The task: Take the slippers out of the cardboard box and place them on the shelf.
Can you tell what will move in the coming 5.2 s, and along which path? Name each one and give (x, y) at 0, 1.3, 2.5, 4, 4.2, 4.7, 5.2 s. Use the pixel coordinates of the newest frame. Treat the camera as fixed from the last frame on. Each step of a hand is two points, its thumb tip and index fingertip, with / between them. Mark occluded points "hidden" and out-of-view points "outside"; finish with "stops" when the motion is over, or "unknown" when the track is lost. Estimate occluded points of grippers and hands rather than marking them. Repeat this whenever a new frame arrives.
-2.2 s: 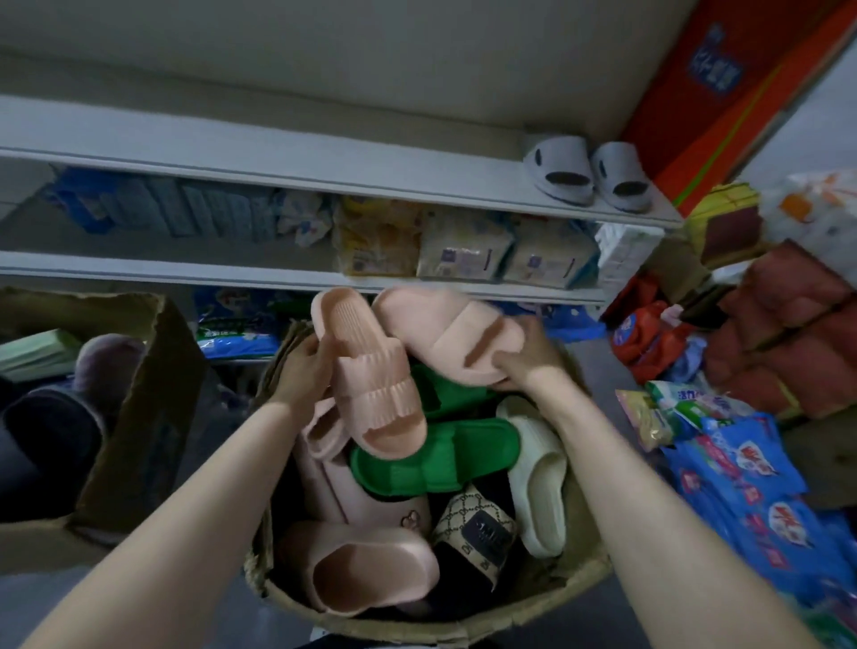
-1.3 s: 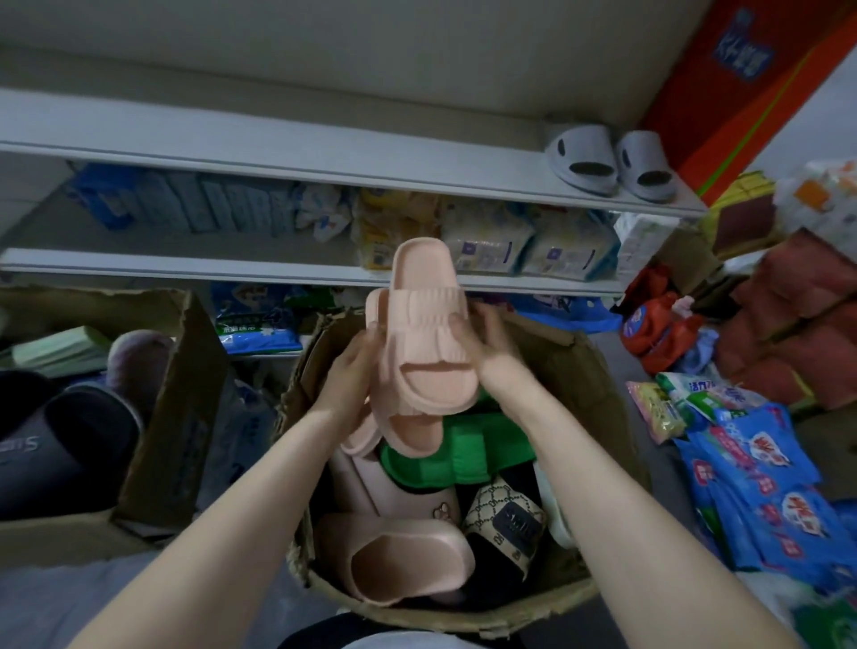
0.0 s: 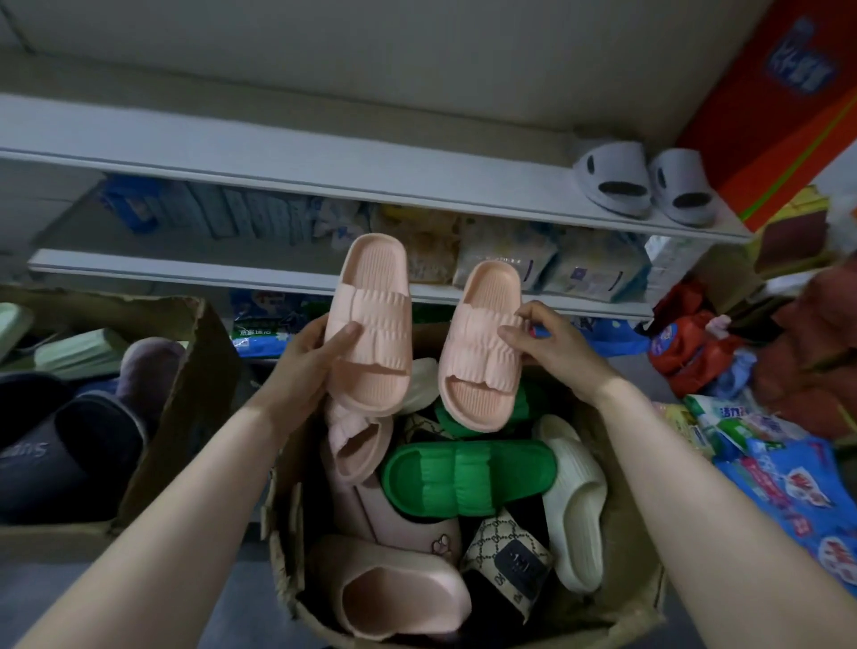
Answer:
pink ruffled slipper: (482, 345) (588, 370) (460, 405) (527, 153) (527, 154) (532, 166) (532, 166)
pink ruffled slipper: (371, 325) (479, 393) (479, 393) (479, 393) (479, 393) (479, 393) (496, 423)
pink ruffled slipper: (358, 442) (440, 380) (389, 345) (462, 146) (463, 146) (460, 158) (460, 158)
left hand: (356, 327)/(356, 316) (446, 362)/(465, 336) (383, 352)/(380, 339) (491, 188)/(473, 144) (491, 185)/(474, 136) (409, 339)/(411, 317) (382, 586)/(404, 543)
right hand: (500, 332)/(514, 336) (608, 346)/(628, 339) (475, 409)/(481, 368) (511, 186)/(524, 147) (510, 182)/(523, 143) (490, 371)/(481, 358) (507, 419)/(519, 407)

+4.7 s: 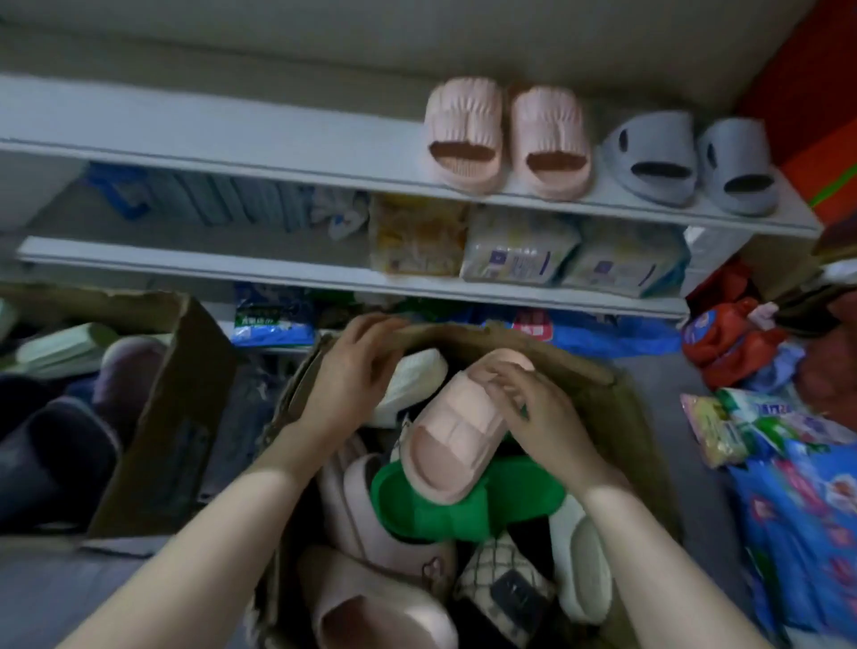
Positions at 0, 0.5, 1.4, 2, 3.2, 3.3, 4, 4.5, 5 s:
pink ruffled slipper: (462, 426) (497, 443) (467, 399) (359, 427) (265, 115) (267, 106) stops
pink ruffled slipper: (375, 609) (382, 622) (470, 515) (482, 451) (343, 118) (347, 112) (354, 115) stops
green ruffled slipper: (466, 502) (466, 502) (466, 502) (466, 502) (466, 502) (466, 502) (466, 502) (445, 500) (529, 491)
left hand: (398, 351)/(402, 324) (364, 616)/(392, 566) (458, 439)/(439, 386) (327, 462)/(305, 419) (280, 173)/(268, 101) (279, 158)/(265, 85) (276, 227)/(273, 175) (369, 512)/(379, 467) (437, 446)/(434, 419)
right hand: (490, 388)/(480, 372) (507, 443)/(523, 427) (492, 406)/(499, 369) (490, 470)/(505, 405) (313, 145)/(328, 87) (317, 134)/(334, 79) (362, 185)/(368, 140) (446, 483)/(459, 443) (520, 486)/(527, 455)

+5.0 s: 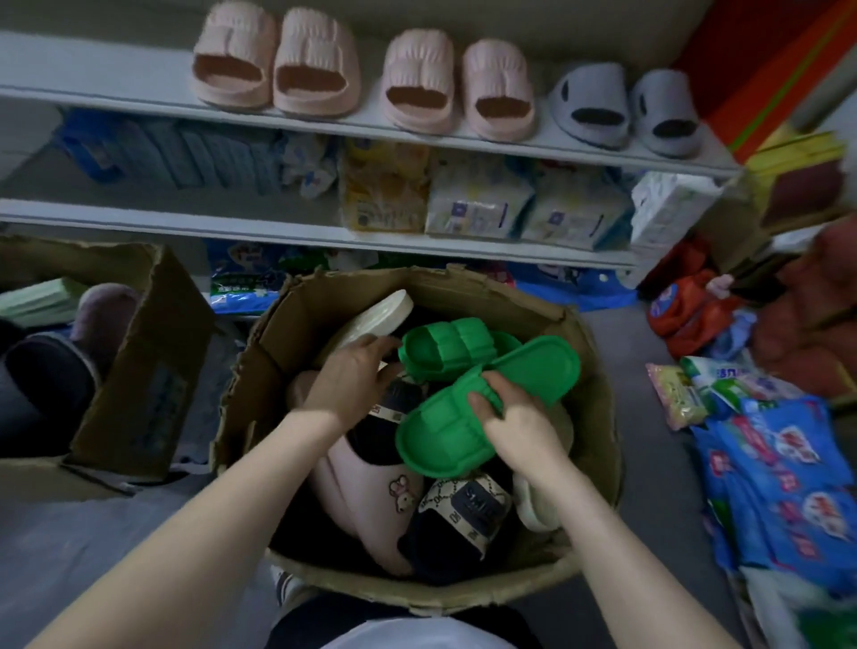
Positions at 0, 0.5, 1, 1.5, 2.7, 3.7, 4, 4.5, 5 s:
green ruffled slipper: (485, 407) (500, 445) (473, 425) (474, 420) (133, 68) (113, 41) (122, 55) stops
green ruffled slipper: (455, 348) (479, 348) (414, 387) (399, 397) (26, 65) (27, 26) (28, 52) stops
pink slipper with bear charm: (378, 502) (378, 502) (378, 502) (378, 502) (378, 502) (378, 502) (378, 502) (378, 502) (416, 450)
pink slipper with bear charm: (321, 462) (321, 462) (321, 462) (321, 462) (321, 462) (321, 462) (321, 462) (321, 462) (357, 459)
left hand: (399, 367)/(397, 346) (477, 377)/(473, 315) (421, 427)/(381, 358) (398, 424)/(368, 379) outside (32, 70)/(10, 7) (34, 100)/(31, 63) (272, 383)/(286, 356) (311, 418)/(327, 379)
right hand: (474, 395)/(481, 373) (500, 437)/(518, 415) (477, 420)/(486, 398) (467, 409)/(509, 368) (103, 19)/(145, 13) (69, 48)/(90, 3) (134, 91)/(149, 55) (367, 423)/(373, 421) (421, 419)/(416, 422)

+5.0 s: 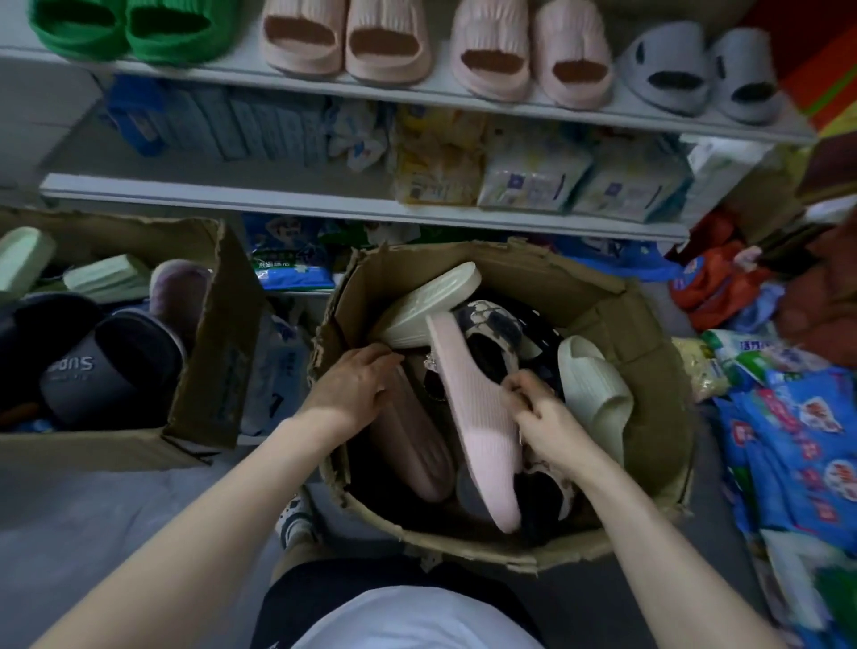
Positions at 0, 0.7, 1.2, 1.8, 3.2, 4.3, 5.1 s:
pink slipper with bear charm: (478, 422) (540, 367) (547, 366) (612, 358) (450, 340) outside outside
pink slipper with bear charm: (408, 431) (415, 418) (430, 403) (542, 383) (521, 369) outside outside
left hand: (389, 391)/(402, 353) (410, 393)/(427, 379) (446, 400)/(436, 382) (573, 325)/(578, 338) (448, 367)/(426, 324) outside outside
right hand: (504, 391)/(499, 394) (535, 354)/(547, 371) (550, 360)/(567, 370) (638, 326)/(646, 346) (532, 378)/(551, 352) outside outside

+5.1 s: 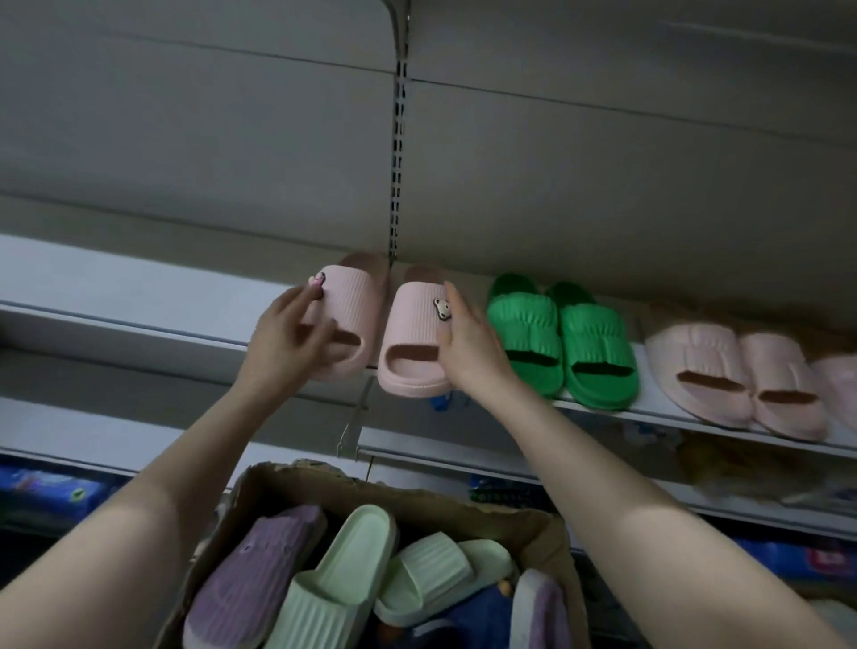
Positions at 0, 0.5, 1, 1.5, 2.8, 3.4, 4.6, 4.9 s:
pink slipper with bear charm: (416, 332) (406, 315) stops
left hand: (337, 321)/(320, 290) (361, 360)/(351, 302) (367, 371)/(374, 325) (666, 582)/(660, 540) outside outside outside outside
right hand: (438, 323)/(446, 278) (377, 372)/(418, 288) (441, 378)/(439, 311) (757, 635)/(745, 584) outside outside outside outside

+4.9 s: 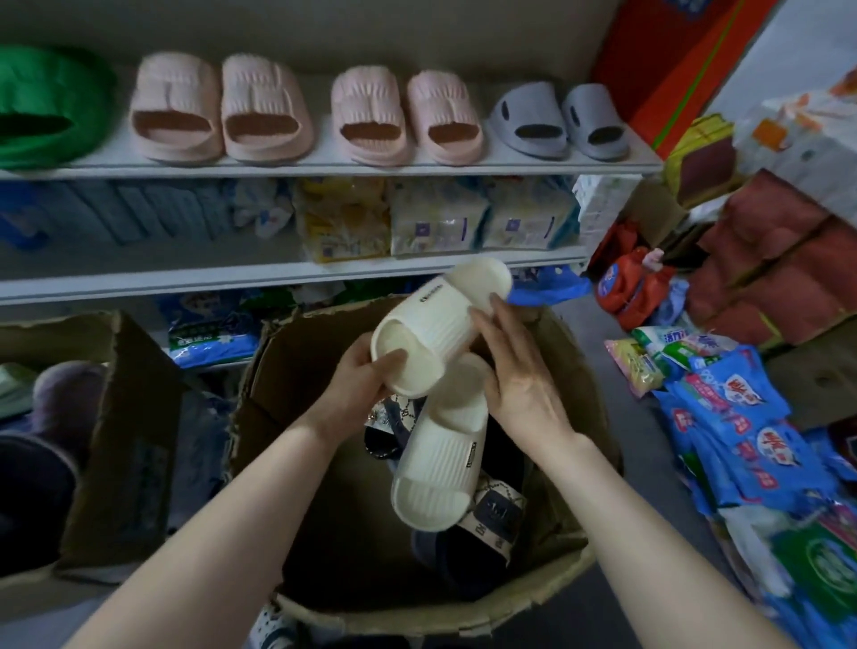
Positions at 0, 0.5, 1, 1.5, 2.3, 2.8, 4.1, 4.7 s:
white ribbed slipper: (439, 325) (396, 403) (384, 418) outside outside outside outside outside
white ribbed slipper: (443, 444) (472, 405) (469, 429) (218, 464) outside outside outside outside
left hand: (403, 358)/(396, 340) (382, 454)/(365, 390) (368, 443)/(355, 401) (99, 470)/(91, 392) outside outside outside outside
right hand: (487, 373)/(477, 312) (499, 370)/(514, 364) (467, 430)/(504, 389) (295, 413)/(353, 353) outside outside outside outside

